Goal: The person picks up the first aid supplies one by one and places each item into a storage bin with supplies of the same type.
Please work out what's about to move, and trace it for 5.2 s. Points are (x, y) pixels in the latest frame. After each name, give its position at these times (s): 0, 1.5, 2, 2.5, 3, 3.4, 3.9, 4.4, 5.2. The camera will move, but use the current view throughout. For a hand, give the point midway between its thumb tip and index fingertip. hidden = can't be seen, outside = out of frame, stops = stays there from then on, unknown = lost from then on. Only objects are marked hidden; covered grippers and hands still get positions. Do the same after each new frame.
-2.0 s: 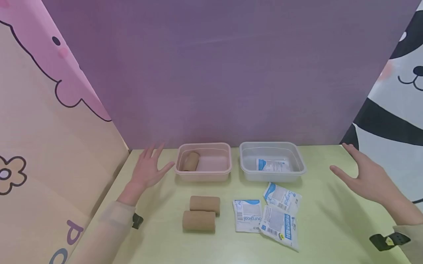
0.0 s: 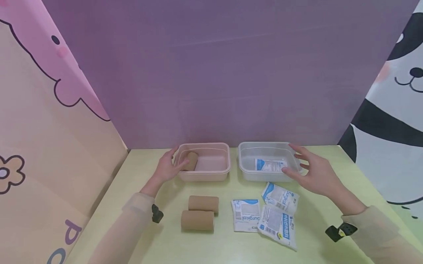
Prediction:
tan bandage roll: (204, 204) (204, 204) (204, 204) (204, 204) (203, 203) (203, 203) (206, 196) (218, 171) (218, 151)
right hand: (291, 156) (229, 189) (218, 194) (215, 195) (214, 199) (214, 198) (218, 191) (228, 169) (226, 149)

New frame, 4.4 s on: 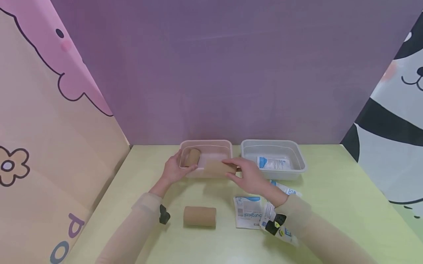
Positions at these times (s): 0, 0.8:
tan bandage roll: (221, 169) (221, 148)
right hand: (231, 167) (229, 146)

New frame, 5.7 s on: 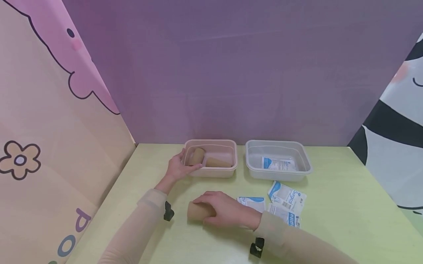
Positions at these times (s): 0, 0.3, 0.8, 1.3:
tan bandage roll: (204, 212) (211, 196) (221, 180) (222, 165)
right hand: (207, 208) (215, 192) (226, 177) (227, 163)

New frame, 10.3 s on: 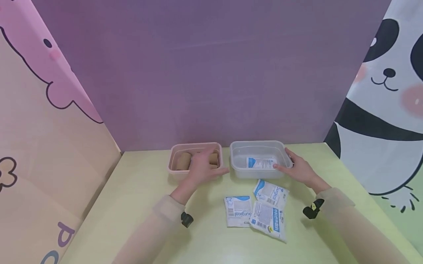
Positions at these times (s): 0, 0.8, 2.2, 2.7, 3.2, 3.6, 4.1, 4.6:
white and blue surgical packet: (239, 211) (239, 211) (239, 211) (241, 211) (241, 212) (240, 212) (238, 205) (240, 193)
left hand: (233, 160) (252, 179) (259, 203) (258, 208) (254, 211) (253, 212) (247, 203) (250, 191)

